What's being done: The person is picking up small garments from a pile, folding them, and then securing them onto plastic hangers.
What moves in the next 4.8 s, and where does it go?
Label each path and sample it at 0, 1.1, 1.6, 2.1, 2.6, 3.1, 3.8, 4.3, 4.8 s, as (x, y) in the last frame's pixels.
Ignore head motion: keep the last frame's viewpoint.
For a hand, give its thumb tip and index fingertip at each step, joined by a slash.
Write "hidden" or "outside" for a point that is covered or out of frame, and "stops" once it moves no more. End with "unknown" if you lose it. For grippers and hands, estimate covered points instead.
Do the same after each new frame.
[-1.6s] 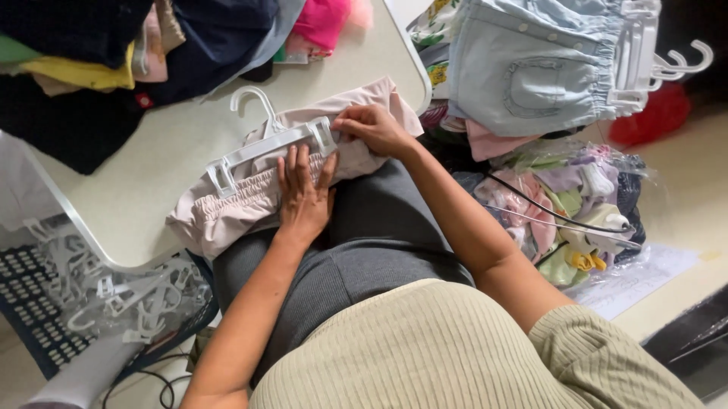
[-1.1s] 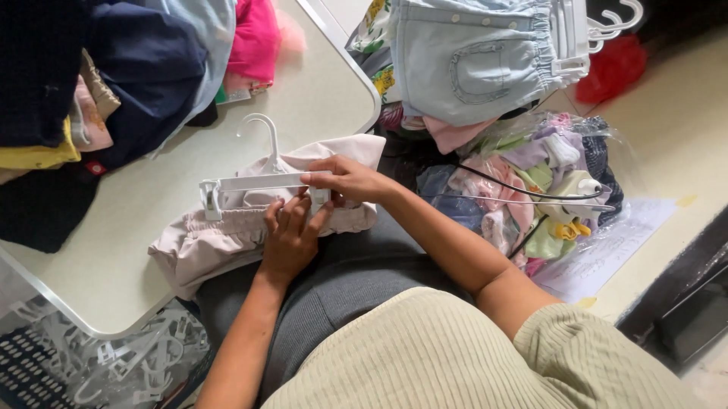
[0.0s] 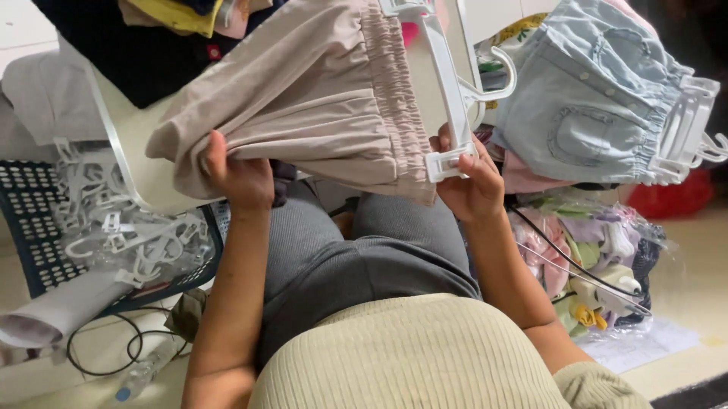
pale pink skirt with black leggings: (307, 102) (320, 110) (329, 113) (317, 120) (319, 124) (319, 124) (325, 125) stops
white plastic clip hanger: (448, 82) (465, 63) (453, 69) (453, 69) (453, 69) (453, 69) (461, 82) (466, 110) (466, 110)
left hand: (215, 132)/(222, 117) (204, 164)/(169, 157) (327, 109)/(303, 75) (288, 107)/(244, 81) (286, 122)/(247, 96) (288, 132)/(248, 107) (289, 136)/(251, 109) (304, 115)/(284, 79) (303, 113)/(265, 77)
right hand: (461, 154)/(443, 138) (467, 116)/(478, 104) (347, 110)/(359, 68) (348, 101)/(365, 63) (352, 110)/(366, 73) (366, 116)/(375, 83) (468, 124)/(481, 91) (448, 116)/(467, 85) (357, 98)/(371, 56)

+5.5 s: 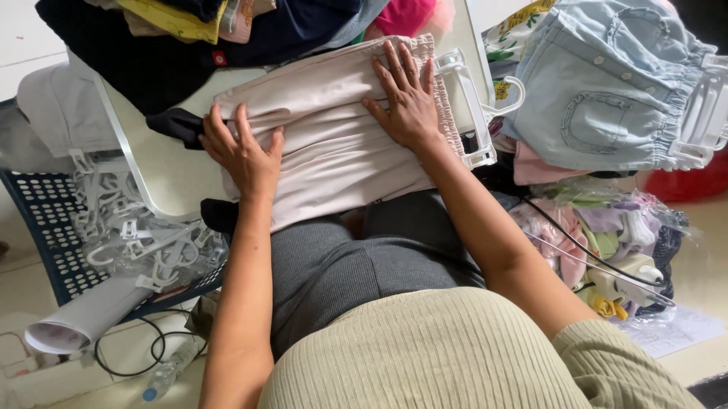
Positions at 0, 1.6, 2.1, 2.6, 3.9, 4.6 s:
pale pink skirt with black leggings: (328, 134) (351, 135) (351, 135) (351, 135) (471, 124) (365, 146)
white plastic clip hanger: (474, 108) (474, 108) (474, 108) (474, 108) (567, 134) (465, 196)
left hand: (281, 131)/(246, 107) (309, 159)/(282, 129) (311, 151)/(288, 123) (313, 149)/(289, 121) (465, 171)/(437, 156) (424, 191)/(438, 137)
right hand: (362, 100)/(375, 58) (462, 216)/(508, 142) unknown

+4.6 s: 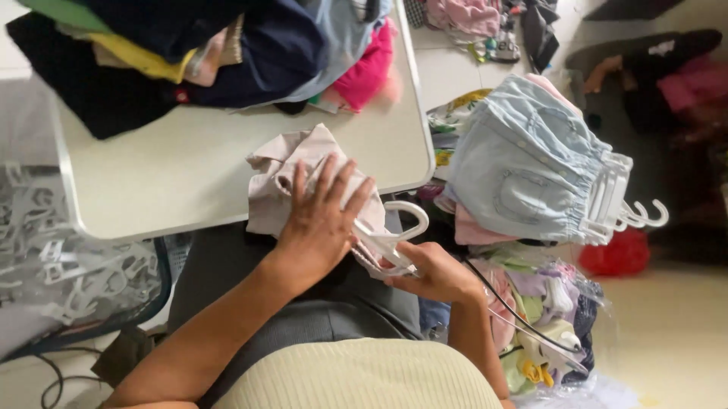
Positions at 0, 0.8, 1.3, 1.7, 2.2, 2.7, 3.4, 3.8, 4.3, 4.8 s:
pale pink skirt with black leggings: (296, 182) (263, 174) (313, 133) (294, 141) (298, 138) (309, 141) (188, 201) outside (63, 248) (33, 220)
white plastic clip hanger: (384, 241) (145, 197) (160, 186) (161, 183) (168, 184) (174, 202) (30, 300) outside outside outside
left hand: (349, 232)/(364, 183) (192, 198)/(216, 228) (198, 181)/(213, 193) (208, 184)/(224, 181) (214, 181)/(226, 177) (226, 194)/(238, 189) (146, 271)/(159, 259) outside (21, 306)/(31, 296) (18, 288)/(23, 276)
right hand: (388, 285)/(395, 267) (360, 187)/(319, 179) (423, 99)/(406, 97) (359, 163)/(386, 140) (359, 166)/(392, 132) (366, 163)/(402, 136) (267, 218)/(265, 183) (29, 250)/outside (105, 206)/(85, 182) (57, 152)/(60, 128)

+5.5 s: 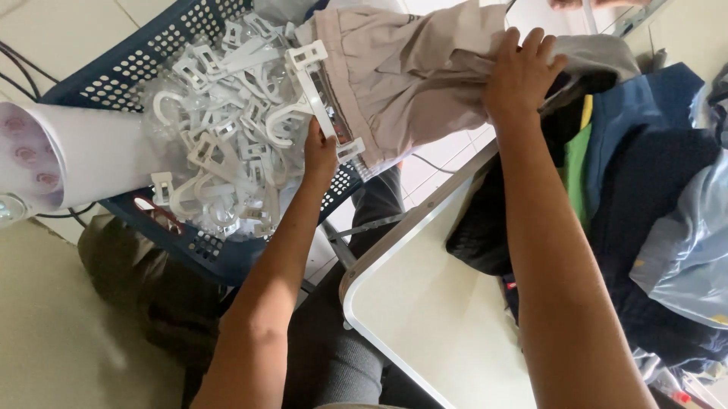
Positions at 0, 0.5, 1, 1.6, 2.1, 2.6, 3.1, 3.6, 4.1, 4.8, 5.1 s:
pale pink skirt with black leggings: (404, 80) (412, 109) stops
white plastic clip hanger: (315, 100) (339, 112) stops
left hand: (334, 142)/(325, 112) (317, 197)/(308, 185) (290, 212)/(288, 206) (313, 165)/(288, 131) (292, 210)/(290, 202) (266, 225)/(266, 215) (248, 191)/(223, 165) (334, 237)/(326, 222) (278, 173)/(264, 144) (258, 211)/(253, 190) (287, 166)/(283, 150)
right hand: (508, 67)/(516, 36) (438, 299)/(448, 254) (426, 342)/(449, 315) (437, 334)/(459, 310) (433, 336)/(456, 311) (437, 333)/(458, 308) (444, 332)/(463, 308) (397, 336)/(404, 312) (389, 313)/(394, 294) (394, 306)/(399, 288) (395, 301)/(397, 286)

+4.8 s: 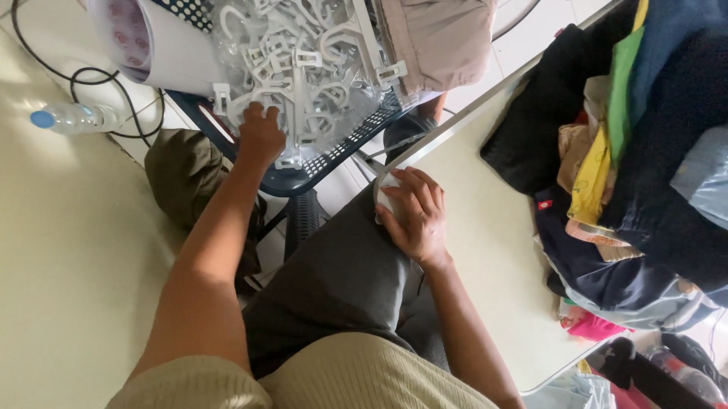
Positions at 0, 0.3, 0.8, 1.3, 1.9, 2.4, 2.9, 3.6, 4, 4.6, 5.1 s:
white plastic clip hanger: hidden hidden hidden hidden (267, 12) (254, 76) (283, 108) hidden hidden hidden hidden
white plastic clip hanger: hidden hidden hidden hidden hidden hidden hidden hidden hidden (347, 86) (343, 72)
left hand: (278, 131)/(276, 111) (312, 99)/(311, 83) (287, 61)/(286, 52) (284, 40)/(291, 15) (249, 59)/(244, 31) (227, 104)/(238, 97) (236, 124)/(246, 110) (331, 108)/(337, 99) (343, 103)/(341, 90) (338, 122)/(339, 118) (354, 99)/(357, 100)
right hand: (379, 207)/(386, 188) (380, 200)/(384, 185) (381, 203)/(385, 188) (379, 197)/(382, 187) (385, 199)/(387, 186) (383, 203)/(386, 191) (383, 198)/(386, 187) (385, 196)/(387, 185) stops

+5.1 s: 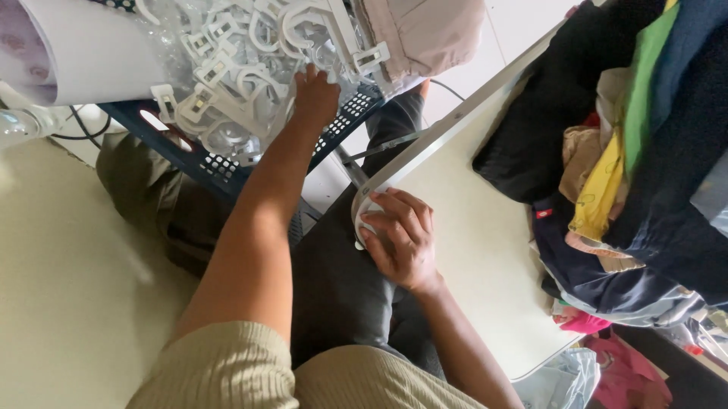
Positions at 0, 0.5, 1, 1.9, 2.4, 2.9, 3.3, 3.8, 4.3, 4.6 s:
white plastic clip hanger: (307, 74) (301, 140) (285, 121) (285, 121) hidden hidden hidden hidden hidden hidden
left hand: (327, 95)/(331, 96) (270, 162)/(271, 155) (256, 52)/(264, 14) (199, 35)/(190, 8) (243, 181)/(238, 153) (257, 56)/(250, 33) (231, 27)/outside (230, 39)/(239, 15) unknown
right hand: (360, 230)/(363, 217) (360, 228)/(362, 214) (363, 223)/(363, 213) (359, 222)/(360, 209) (360, 223)/(361, 212) (366, 220)/(367, 209) (367, 214)/(369, 205) (370, 213)/(371, 202) (369, 213)/(370, 203) (369, 219)/(371, 209)

